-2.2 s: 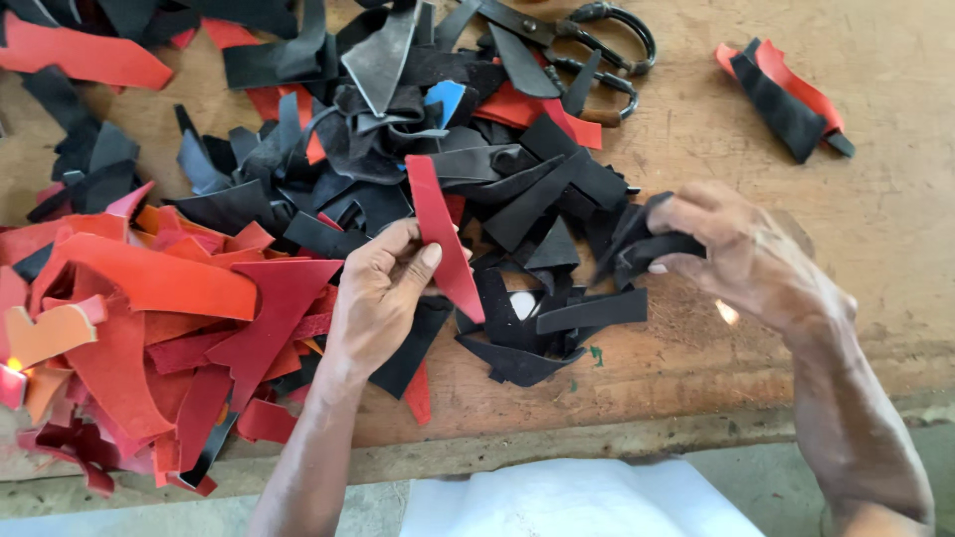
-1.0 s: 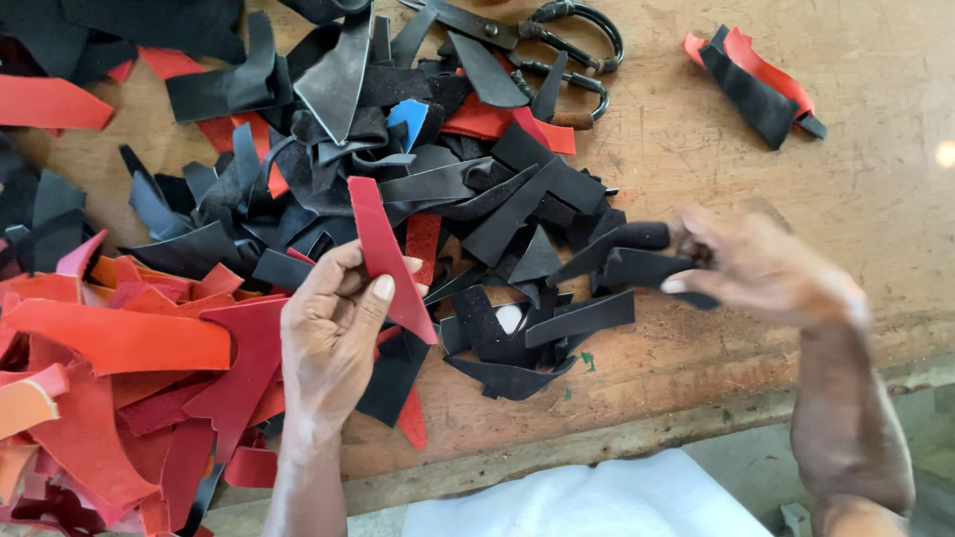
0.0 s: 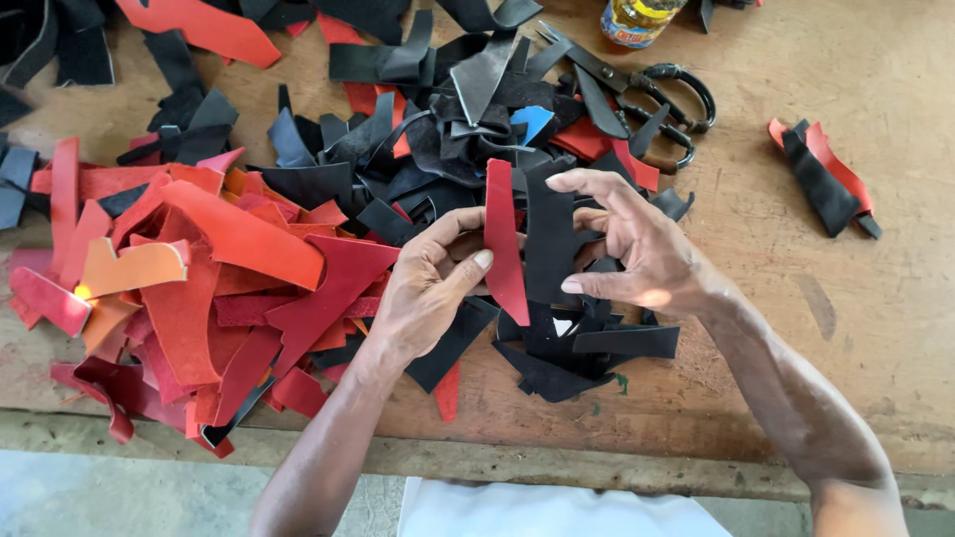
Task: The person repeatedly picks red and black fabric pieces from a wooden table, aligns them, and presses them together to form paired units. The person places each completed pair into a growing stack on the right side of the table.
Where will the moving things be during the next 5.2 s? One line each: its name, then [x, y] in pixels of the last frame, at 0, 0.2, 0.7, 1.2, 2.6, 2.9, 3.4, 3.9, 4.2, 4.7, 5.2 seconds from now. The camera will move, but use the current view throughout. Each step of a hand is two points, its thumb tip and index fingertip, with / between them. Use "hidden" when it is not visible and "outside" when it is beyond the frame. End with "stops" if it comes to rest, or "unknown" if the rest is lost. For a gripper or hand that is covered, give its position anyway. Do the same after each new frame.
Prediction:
dark red tapered strip: [504, 242] [497, 245] [489, 245] [383, 202] [431, 210] [455, 200] [392, 194] [429, 232] [432, 217] [381, 202] [393, 197]
wide black strip: [551, 234] [530, 237] [545, 251] [643, 276] [671, 276] stops
curved pointed black piece: hidden hidden hidden hidden hidden hidden [445, 193] [496, 218] [512, 217] [569, 169] [601, 164]
left hand: [490, 253]/[504, 217] [492, 257]/[501, 214] [487, 253]/[490, 221] [382, 204]/[374, 172] [433, 229]/[434, 207] [420, 222]/[430, 183] [404, 214]/[412, 184] [416, 222]/[447, 198] [436, 220]/[450, 189] [365, 205]/[379, 171] [349, 199]/[380, 166]
right hand: [567, 289]/[557, 183] [553, 295]/[540, 185] [559, 280]/[545, 193] [659, 289]/[637, 256] [581, 147]/[584, 106] [587, 160]/[602, 144] [637, 110]/[643, 86] [505, 237]/[494, 203] [519, 224]/[514, 167] [574, 180]/[573, 122] [609, 158]/[604, 122]

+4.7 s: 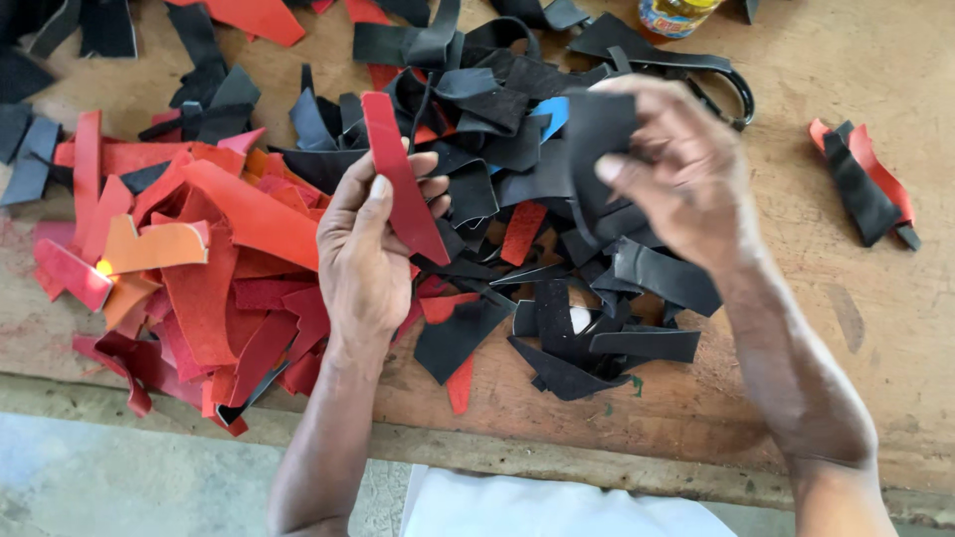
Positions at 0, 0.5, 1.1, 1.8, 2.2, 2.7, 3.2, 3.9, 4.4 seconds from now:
dark red tapered strip: [400, 179] [411, 175] [439, 189] [446, 196] [462, 207] [458, 207] [463, 215] [480, 221] [473, 224]
curved pointed black piece: [597, 154] [631, 151] [586, 121] stops
black strip with pale edge: hidden hidden [563, 306] [563, 306] [563, 306] [561, 276] [559, 249] [641, 184] [540, 196]
long black piece: hidden hidden hidden [597, 255] [586, 228] [601, 223] stops
left hand: [383, 181]/[399, 147] [368, 174]/[400, 141] [397, 181]/[435, 161] [406, 184]/[447, 167] [423, 191]/[462, 175] [426, 189]/[458, 173] [458, 210]/[466, 180] [462, 209]/[483, 176] [479, 211]/[479, 173]
right hand: [601, 165]/[605, 103] [639, 145]/[637, 105] [555, 290]/[575, 228] [597, 245]/[612, 228] [586, 256]/[590, 242] [633, 172]/[630, 150] [581, 240]/[588, 201] [653, 161]/[650, 152] [555, 184]/[580, 160]

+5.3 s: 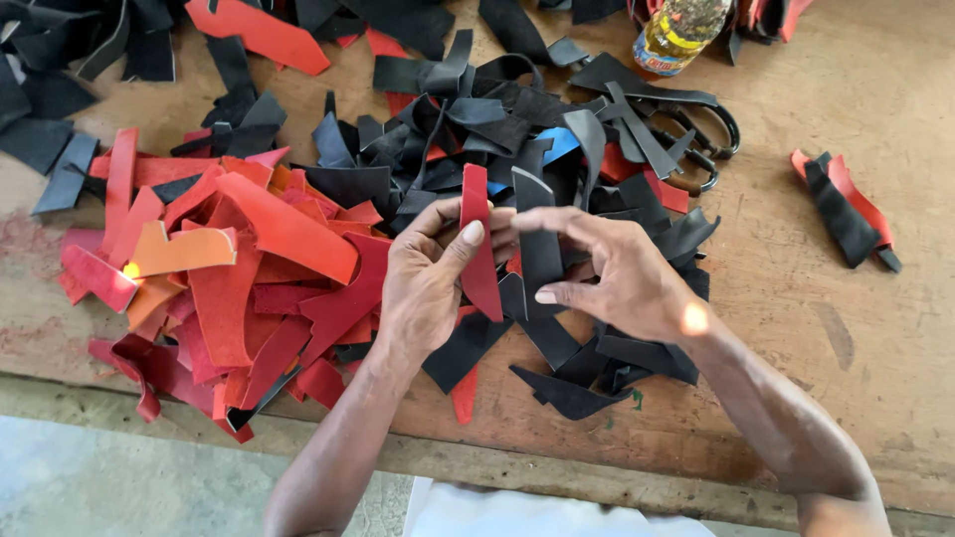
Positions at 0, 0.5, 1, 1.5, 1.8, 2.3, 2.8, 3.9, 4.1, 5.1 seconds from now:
dark red tapered strip: [477, 246] [493, 239] [561, 245] [617, 274] [656, 283] [772, 193] [782, 206] stops
black strip with pale edge: [539, 243] [541, 251] [621, 263] [643, 288] [671, 298] [816, 222] [833, 244] stops
orange-red rectangular strip: [532, 251] [532, 251] [532, 251] [532, 251] [532, 251] [532, 251] [532, 251] [520, 262] [547, 222] [501, 243]
left hand: [476, 227]/[486, 207] [490, 225]/[504, 203] [552, 260]/[559, 213] [630, 311]/[659, 223] [672, 321]/[711, 229] [653, 316]/[678, 270] [611, 284]/[627, 255] [472, 247]/[480, 234] [473, 249]/[478, 230] [501, 251]/[507, 233]
right hand: [544, 299]/[516, 228] [549, 308]/[531, 213] [639, 298]/[622, 274] [661, 292]/[676, 255] [740, 313]/[737, 291] [828, 246]/[889, 204] [808, 258]/[852, 208] [555, 252]/[517, 236] [557, 225]/[551, 208] [689, 286]/[683, 266]

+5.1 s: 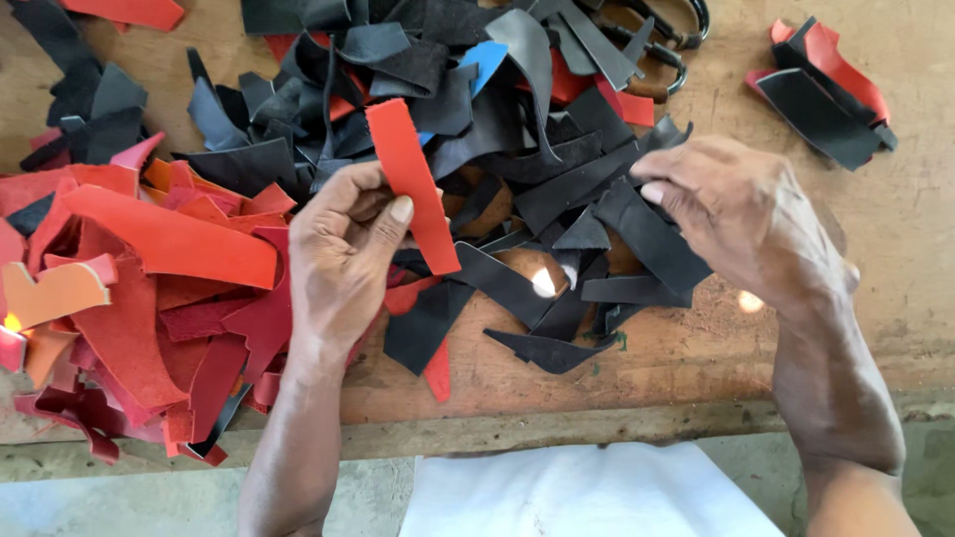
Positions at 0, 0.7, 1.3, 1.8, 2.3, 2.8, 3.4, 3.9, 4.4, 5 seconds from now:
wide black strip: [654, 239] [654, 239] [654, 239] [654, 239] [666, 214] [541, 204] [490, 209] [524, 231] [470, 230] [450, 216]
orange-red rectangular strip: [412, 186] [385, 203] [362, 195] [384, 185] [454, 216] [438, 236] [425, 228] [434, 240] [414, 247] [386, 237]
black strip with rounded end: [500, 283] [485, 272] [465, 150] [472, 215] stops
left hand: [407, 200]/[412, 174] [398, 200]/[393, 171] [380, 188]/[395, 169] [386, 192]/[394, 171] [442, 219]/[451, 187] [435, 225]/[451, 196] [429, 218]/[445, 194] [436, 227]/[451, 200] [448, 234]/[440, 201] [431, 218]/[415, 191]
right hand: [646, 196]/[637, 172] [510, 290]/[521, 269] [479, 186]/[456, 158] [671, 187]/[663, 181] [683, 231]/[684, 214] [575, 238]/[565, 208] [529, 248]/[519, 208] [520, 206]/[516, 152] [459, 201]/[460, 118] [459, 272]/[433, 193]

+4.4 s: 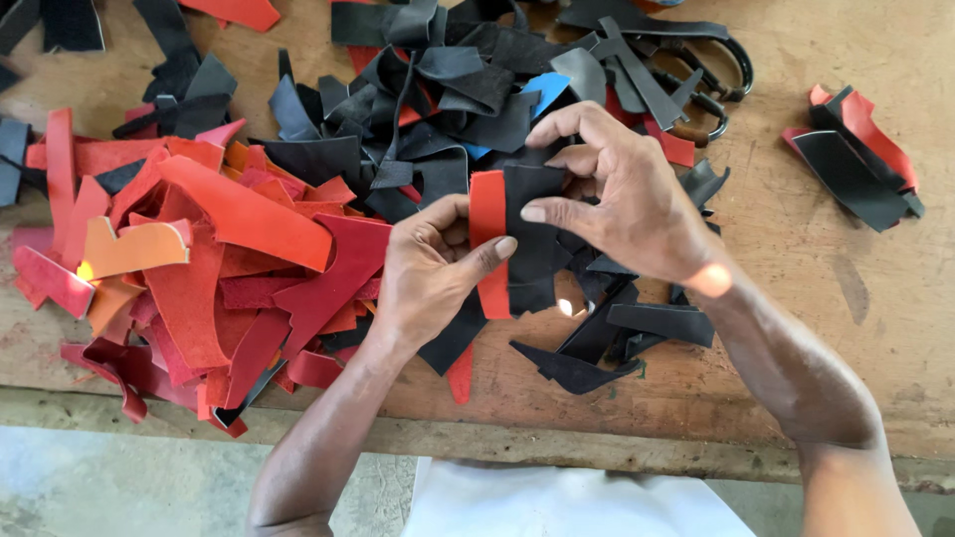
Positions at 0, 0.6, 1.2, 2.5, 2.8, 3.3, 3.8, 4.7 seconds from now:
wide black strip: [533, 239] [513, 225] [531, 206] [836, 166] [844, 172] [838, 183] stops
orange-red rectangular strip: [489, 243] [469, 228] [479, 218] [776, 125] [799, 133] [896, 222] stops
red triangular piece: [460, 374] [460, 374] [460, 374] [460, 374] [460, 374] [460, 374] [460, 374] [488, 279]
broad black angular piece: [452, 334] [452, 334] [452, 334] [452, 334] [452, 334] [452, 334] [452, 334] [485, 313]
left hand: [508, 242]/[504, 213] [495, 226]/[484, 201] [492, 224]/[491, 178] [561, 274]/[569, 226] [549, 275]/[570, 242] [403, 210]/[388, 183] [382, 186]/[375, 177] [483, 255]/[502, 222]
right hand: [526, 212]/[537, 142] [510, 279]/[496, 206] [544, 244]/[551, 187] [853, 187]/[873, 170] [859, 182]/[887, 179] [669, 331]/[668, 298] [460, 319]/[448, 285] [523, 268]/[514, 258]

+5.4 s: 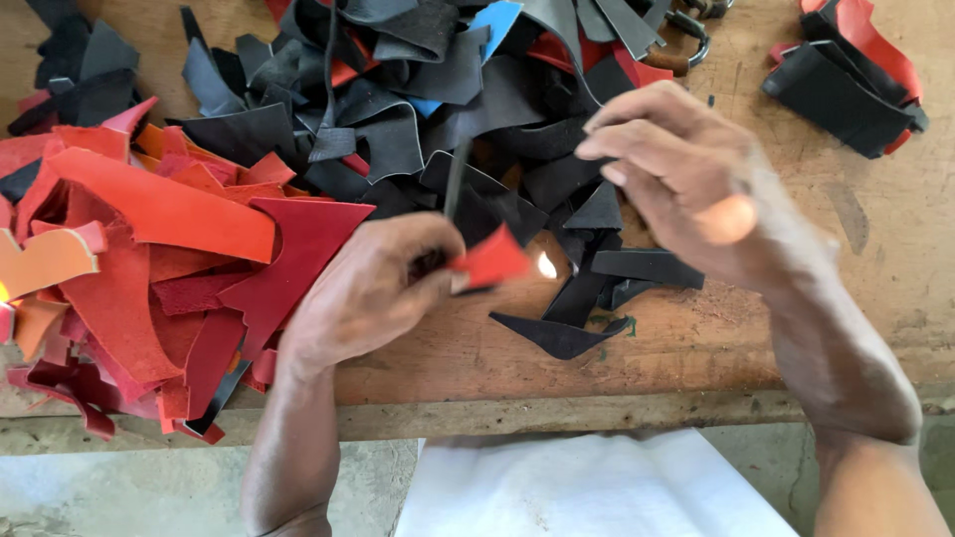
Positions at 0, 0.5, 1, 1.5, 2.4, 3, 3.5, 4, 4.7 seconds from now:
red triangular piece: [489, 263] [429, 185] [432, 182] [433, 180] [395, 178] [400, 200] [410, 201] [427, 197] [414, 204]
black triangular piece: [577, 292] [577, 292] [579, 303] [588, 170] [560, 172] [588, 192] [609, 207] [588, 185] [485, 187]
slim black rectangular strip: [648, 267] [645, 266] [725, 216] stops
left hand: [465, 283]/[458, 269] [434, 209]/[428, 184] [419, 204]/[423, 155] [432, 206]/[419, 141] [402, 187]/[350, 145] [398, 190]/[360, 145] [408, 198]/[370, 144] [416, 198]/[392, 143] [401, 198]/[386, 150]
right hand: [603, 168]/[591, 153] [626, 287]/[624, 240] [618, 300]/[606, 277] [611, 195]/[593, 181] [690, 494]/[726, 490] [629, 213]/[546, 175] [629, 218]/[579, 156] [613, 189]/[616, 86] [515, 212]/[505, 145]

